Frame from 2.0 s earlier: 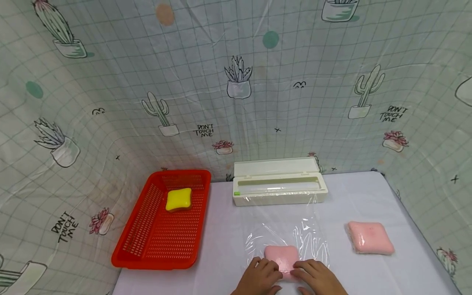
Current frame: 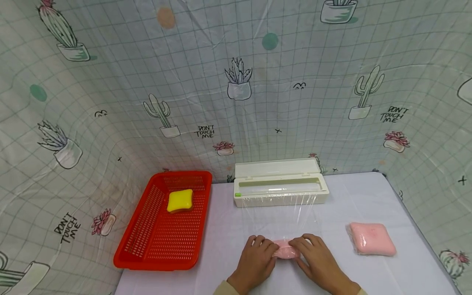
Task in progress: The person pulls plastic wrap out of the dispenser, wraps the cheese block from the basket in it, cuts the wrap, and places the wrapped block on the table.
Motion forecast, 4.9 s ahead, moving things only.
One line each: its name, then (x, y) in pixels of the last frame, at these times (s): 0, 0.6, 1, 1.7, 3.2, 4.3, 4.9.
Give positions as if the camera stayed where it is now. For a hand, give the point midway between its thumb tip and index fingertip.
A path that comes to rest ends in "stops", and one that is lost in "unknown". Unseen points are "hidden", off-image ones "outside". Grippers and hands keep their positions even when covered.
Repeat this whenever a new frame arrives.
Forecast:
pink cheese block: (284, 249) (283, 239) (282, 233) (277, 227) (274, 221) stops
clear plastic wrap sheet: (282, 226) (282, 221) (283, 219) (280, 220) (277, 216) (280, 214) (278, 208)
left hand: (277, 250) (276, 232) (277, 232) (273, 226) (268, 215) (242, 192) (242, 192)
right hand: (292, 247) (290, 229) (289, 222) (284, 224) (282, 220) (275, 217) (256, 202)

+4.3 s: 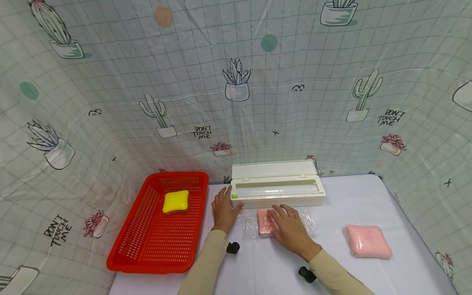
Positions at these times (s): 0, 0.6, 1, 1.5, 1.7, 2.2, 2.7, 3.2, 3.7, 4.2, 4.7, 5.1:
green cutter slider: (235, 196) (235, 196) (235, 196) (234, 196) (234, 196) (238, 195) (243, 195) (252, 195) (254, 195) (258, 195) (263, 194) (268, 194)
right hand: (272, 219) (252, 204) (239, 195) (238, 194) (238, 193) (243, 193) (246, 193) (255, 193) (257, 194) (261, 193) (264, 193) (270, 193)

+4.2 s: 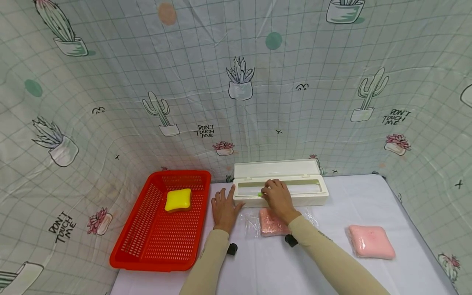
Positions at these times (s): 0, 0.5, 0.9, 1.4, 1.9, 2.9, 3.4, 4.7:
green cutter slider: (260, 194) (265, 194) (270, 193) (275, 193) (275, 193) (278, 193) (280, 193) (305, 193)
right hand: (263, 192) (267, 192) (272, 192) (276, 192) (278, 192) (281, 192) (283, 192) (308, 191)

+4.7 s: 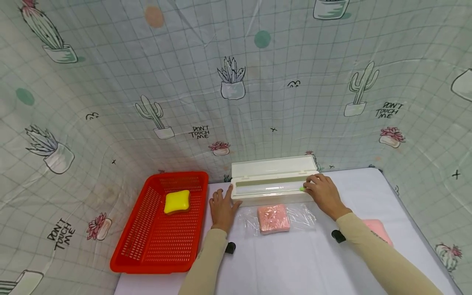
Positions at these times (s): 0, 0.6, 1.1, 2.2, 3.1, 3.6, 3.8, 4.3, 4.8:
green cutter slider: (302, 189) (311, 188) (318, 187) hidden (319, 187) stops
left hand: (238, 192) (237, 192) (238, 192) (244, 204) (244, 217) (246, 220) (244, 222) (251, 212) (269, 221)
right hand: (306, 188) (314, 187) (321, 187) (309, 191) (319, 206) (316, 213) (317, 215) (303, 210) (278, 218)

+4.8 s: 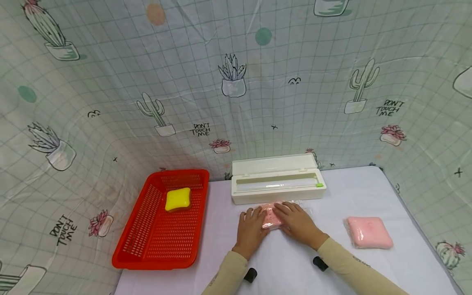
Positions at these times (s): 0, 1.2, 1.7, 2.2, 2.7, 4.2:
pink cheese block: (273, 216) (272, 229) (273, 229) stops
clear plastic wrap sheet: (275, 216) (274, 234) (276, 238) (275, 237) (274, 229) (274, 223)
left hand: (269, 219) (272, 222) (272, 223) (270, 243) (272, 247) (269, 224)
right hand: (278, 215) (278, 238) (291, 240) (288, 245) (287, 237) (286, 223)

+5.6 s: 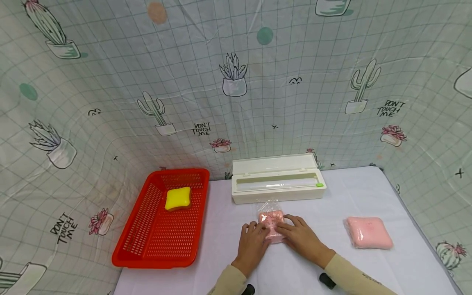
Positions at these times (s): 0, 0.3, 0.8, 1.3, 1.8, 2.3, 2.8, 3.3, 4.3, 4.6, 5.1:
pink cheese block: (273, 227) (273, 229) (275, 241) stops
clear plastic wrap sheet: (272, 223) (272, 225) (274, 236) (275, 237) (275, 236) (275, 239) (276, 244) stops
left hand: (271, 234) (271, 236) (272, 251) (265, 226) (264, 217) (266, 217) (269, 232) (271, 239) (271, 240) (272, 240) (278, 252)
right hand: (280, 231) (280, 234) (281, 250) (280, 223) (281, 213) (280, 219) (283, 232) (279, 236) (279, 240) (280, 239) (285, 234)

